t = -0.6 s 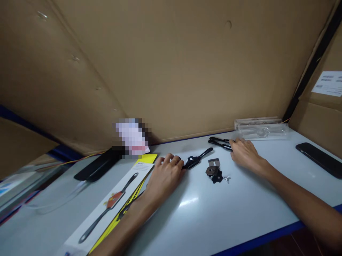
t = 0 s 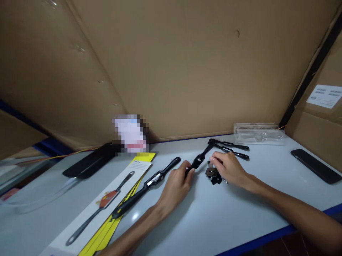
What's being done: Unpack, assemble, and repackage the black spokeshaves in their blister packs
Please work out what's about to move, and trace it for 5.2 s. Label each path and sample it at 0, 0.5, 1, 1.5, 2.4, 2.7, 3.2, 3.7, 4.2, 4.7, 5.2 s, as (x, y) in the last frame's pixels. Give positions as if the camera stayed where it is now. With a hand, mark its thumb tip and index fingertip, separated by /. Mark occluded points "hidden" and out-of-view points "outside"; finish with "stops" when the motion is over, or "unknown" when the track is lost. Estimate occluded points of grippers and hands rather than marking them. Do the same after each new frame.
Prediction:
black spokeshave: (198, 161) (203, 163) (205, 164) (203, 164) stops
left hand: (194, 169)/(193, 173) (199, 173)/(201, 174) (202, 175)/(205, 178) (205, 172)/(199, 179) stops
right hand: (211, 157)/(212, 166) (204, 161)/(205, 172) (205, 166)/(210, 172) (210, 170)/(202, 175) (213, 170)/(202, 173) (212, 171)/(201, 173) (212, 166)/(201, 163) (213, 167)/(201, 169) (213, 168)/(201, 165) (212, 168)/(201, 170) (214, 170)/(201, 175)

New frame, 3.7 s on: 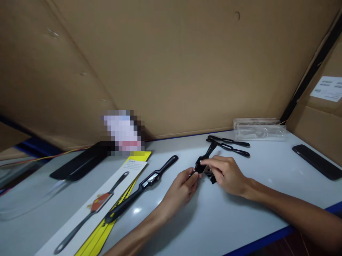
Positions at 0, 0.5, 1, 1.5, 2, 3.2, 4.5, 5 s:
black spokeshave: (201, 164) (201, 165) (201, 165) (201, 164) (201, 164) (204, 169) (206, 167) (209, 172)
left hand: (205, 172)/(198, 178) (206, 172)/(198, 179) (206, 172)/(198, 178) (205, 172)/(198, 179) (205, 172)/(199, 178) (199, 177)/(198, 183) (201, 173)/(196, 183) (200, 164)/(198, 170)
right hand: (212, 166)/(199, 168) (212, 167)/(200, 164) (212, 167)/(199, 169) (213, 169)/(200, 174) (211, 164)/(200, 157) (212, 170)/(206, 167) (218, 164)/(211, 160) (221, 171)/(218, 173)

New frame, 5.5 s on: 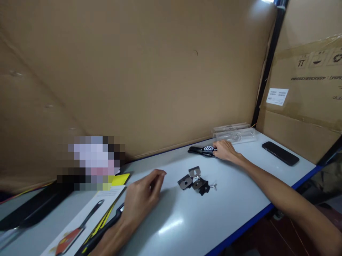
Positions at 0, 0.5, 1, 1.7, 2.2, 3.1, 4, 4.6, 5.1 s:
black spokeshave: (119, 213) (131, 199) (156, 187) (174, 174) (177, 172) (180, 172) (179, 173) stops
left hand: (164, 175)/(164, 177) (141, 192)/(140, 189) (156, 190)/(153, 182) (172, 180)/(167, 187) (178, 184)/(177, 190) (181, 197)/(184, 192) (182, 182)/(180, 188) stops
right hand: (217, 151)/(215, 151) (217, 151)/(214, 152) (203, 158)/(202, 162) (196, 167)/(197, 173) (181, 175)/(187, 188) (183, 177)/(189, 183) (194, 170)/(185, 168) (194, 171)/(183, 166) (192, 172)/(181, 173)

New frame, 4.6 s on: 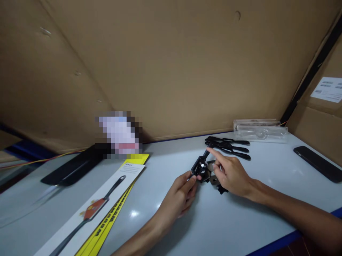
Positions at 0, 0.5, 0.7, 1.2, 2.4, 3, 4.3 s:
black spokeshave: (200, 166) (200, 168) (202, 168) (202, 169) (208, 170) (213, 157) (220, 148)
left hand: (201, 175)/(198, 180) (202, 175)/(200, 180) (202, 177)/(202, 180) (200, 177)/(201, 181) (200, 171)/(204, 184) (200, 167)/(197, 184) unknown
right hand: (216, 166)/(205, 158) (214, 167)/(201, 166) (216, 164)/(204, 166) (203, 167)/(203, 163) (210, 168)/(210, 165) (221, 155)/(222, 150) (220, 152)/(222, 148)

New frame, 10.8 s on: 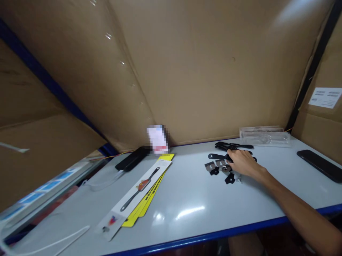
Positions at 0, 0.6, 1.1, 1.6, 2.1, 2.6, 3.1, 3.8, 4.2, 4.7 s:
black spokeshave: (229, 158) (225, 161) (213, 159) (213, 159) (212, 161) (213, 161) (212, 162) (213, 162) (211, 159) (209, 158)
right hand: (228, 160)/(230, 158) (225, 163)/(227, 162) (212, 162)/(214, 157) (218, 146)/(223, 152) (217, 160)/(216, 159) (217, 158)/(215, 160) (215, 159)/(218, 162) (221, 165)/(218, 165) (228, 166)/(225, 168) (217, 160)/(216, 166)

